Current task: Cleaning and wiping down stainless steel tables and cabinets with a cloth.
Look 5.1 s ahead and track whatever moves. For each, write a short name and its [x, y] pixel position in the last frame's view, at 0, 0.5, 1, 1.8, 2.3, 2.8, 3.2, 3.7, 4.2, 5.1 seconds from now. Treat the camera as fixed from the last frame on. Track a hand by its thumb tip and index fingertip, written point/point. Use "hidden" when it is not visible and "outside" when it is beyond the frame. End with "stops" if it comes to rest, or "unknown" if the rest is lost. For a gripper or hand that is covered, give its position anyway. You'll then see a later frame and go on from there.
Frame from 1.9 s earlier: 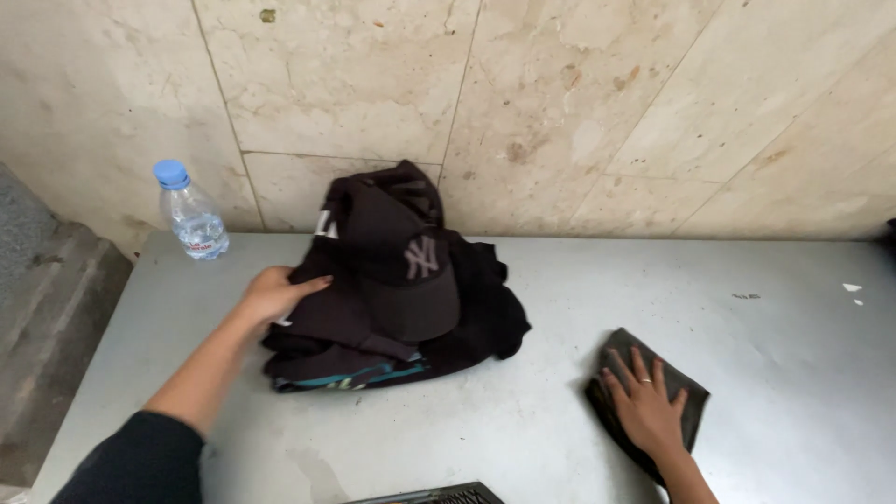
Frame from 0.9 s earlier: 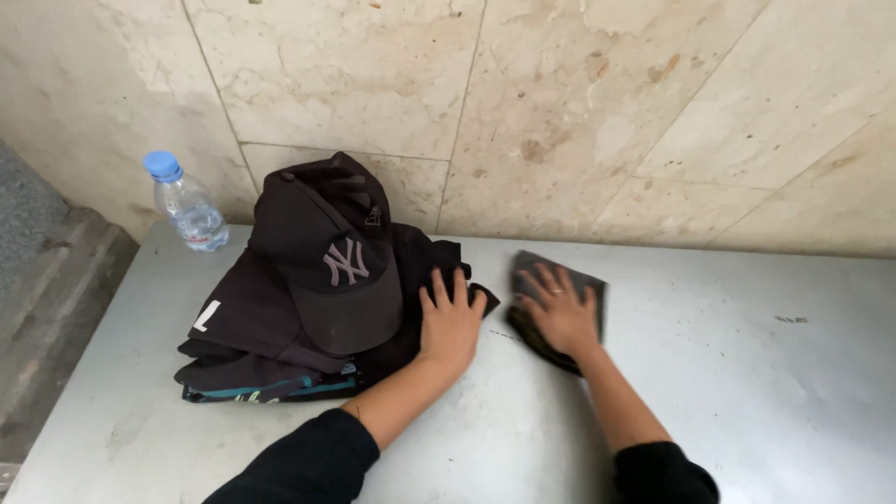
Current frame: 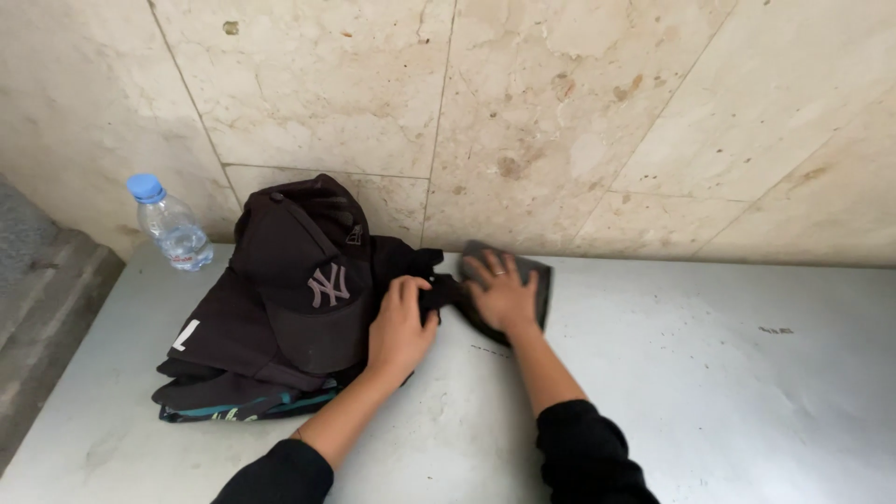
gray and yellow cleaning cloth: [504, 291] [696, 370] [593, 446] outside outside outside outside outside outside outside
pile of dark clothes with black cap: [301, 308] [324, 303] stops
left hand: [435, 312]/[424, 286] outside outside outside outside outside outside outside outside outside
right hand: [469, 289]/[472, 261] [652, 343]/[669, 325] [541, 428]/[556, 387] outside outside outside outside outside outside outside

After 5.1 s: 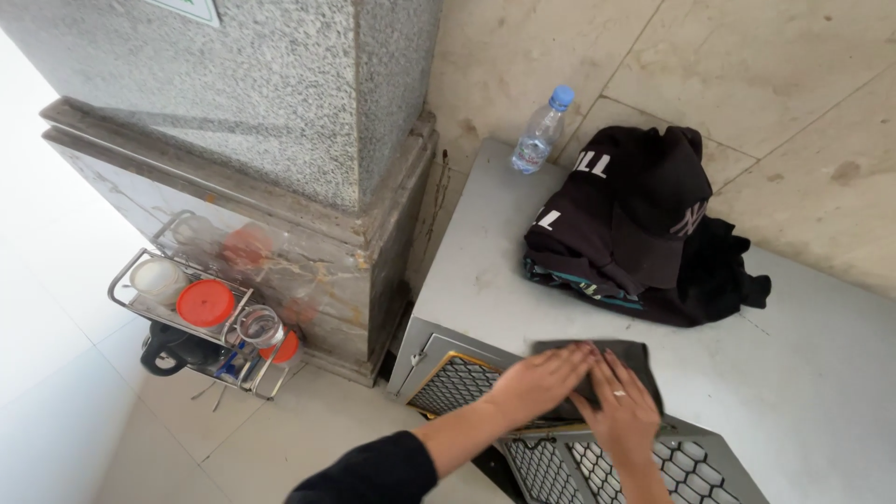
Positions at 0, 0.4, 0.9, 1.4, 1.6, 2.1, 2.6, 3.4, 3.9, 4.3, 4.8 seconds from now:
gray and yellow cleaning cloth: [595, 375] [459, 321] [597, 383] [542, 364] [476, 347] [635, 382] [478, 324] [778, 418] [744, 406] [767, 412] [840, 449]
left hand: [562, 383]/[587, 351] [417, 340]/[427, 288] [457, 348]/[457, 299] [444, 332]/[453, 303] [422, 323]/[437, 285] [354, 319]/[375, 318] [364, 338]/[391, 329] [685, 422]/[733, 427] [689, 438]/[714, 419] [755, 430]/[745, 416] outside
right hand: [568, 388]/[592, 357] [425, 334]/[439, 287] [572, 393]/[583, 352] [506, 366]/[514, 337] [448, 347]/[455, 321] [605, 371]/[622, 348] [432, 316]/[450, 285] [893, 426]/[829, 358] [793, 472]/[790, 446] [772, 490]/[777, 466] outside

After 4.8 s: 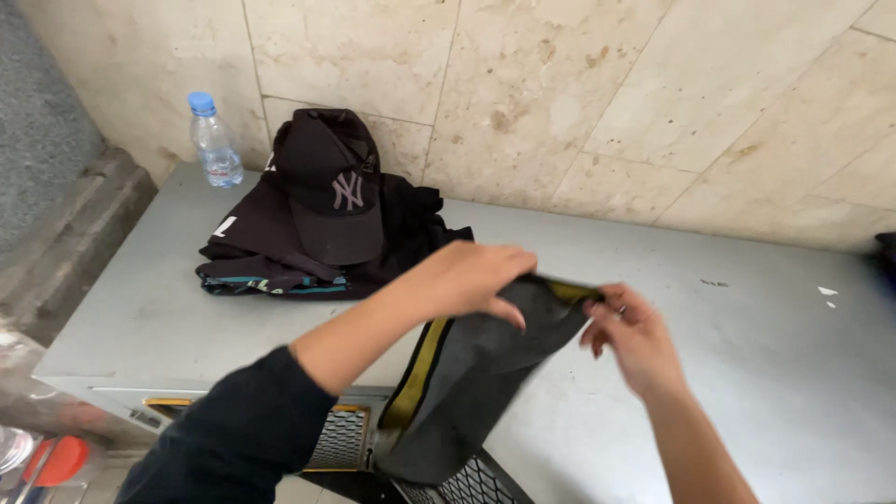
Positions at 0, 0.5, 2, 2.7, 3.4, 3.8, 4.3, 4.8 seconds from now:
gray and yellow cleaning cloth: [469, 371] [615, 222] [524, 335] [401, 358] [131, 343] [162, 357] [304, 356] [287, 349]
left hand: [522, 303]/[521, 266] [548, 238]/[566, 228] [503, 385]/[508, 348] [162, 378]/[138, 336] [69, 396]/[35, 368] [93, 388]/[65, 374] [59, 389]/[41, 371] [56, 403]/[45, 379]
right hand: [590, 310]/[590, 305] [702, 297]/[704, 276] [500, 391]/[514, 335] [369, 411]/[360, 359] [108, 388]/[91, 347] [209, 361]/[243, 339] [249, 409]/[270, 381] [245, 392]/[262, 338]

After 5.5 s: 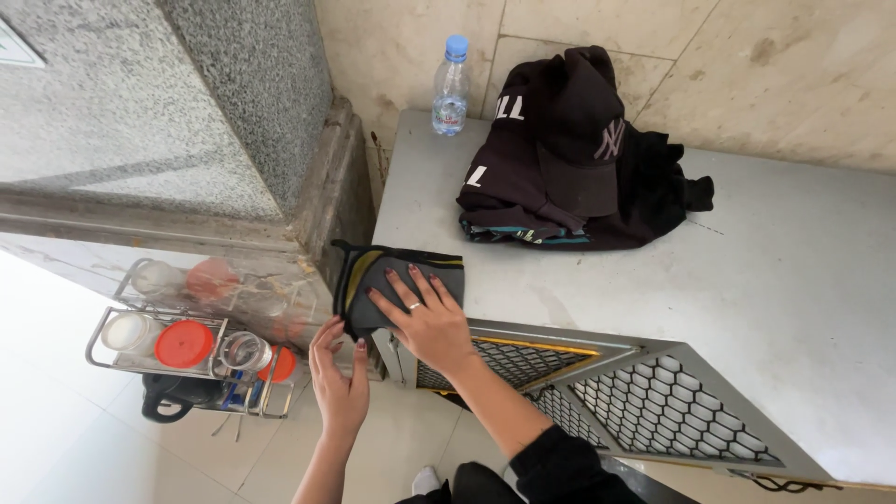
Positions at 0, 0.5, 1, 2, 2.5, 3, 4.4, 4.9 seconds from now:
gray and yellow cleaning cloth: [399, 291] [583, 315] [544, 305] [594, 314] [707, 326] [773, 383] [718, 358] [788, 436]
left hand: [362, 344]/[342, 324] [369, 337]/[352, 310] [355, 330]/[348, 309] [374, 361]/[360, 333] [455, 431]/[443, 410] [566, 490]/[563, 474] [565, 468]/[564, 453] [646, 444]/[648, 433]
right hand: [391, 327]/[373, 293] [572, 348]/[567, 316] [516, 347]/[518, 306] [578, 352]/[573, 311] [688, 357]/[688, 320] [772, 424]/[756, 384] [705, 387]/[707, 348] [780, 459]/[781, 440]

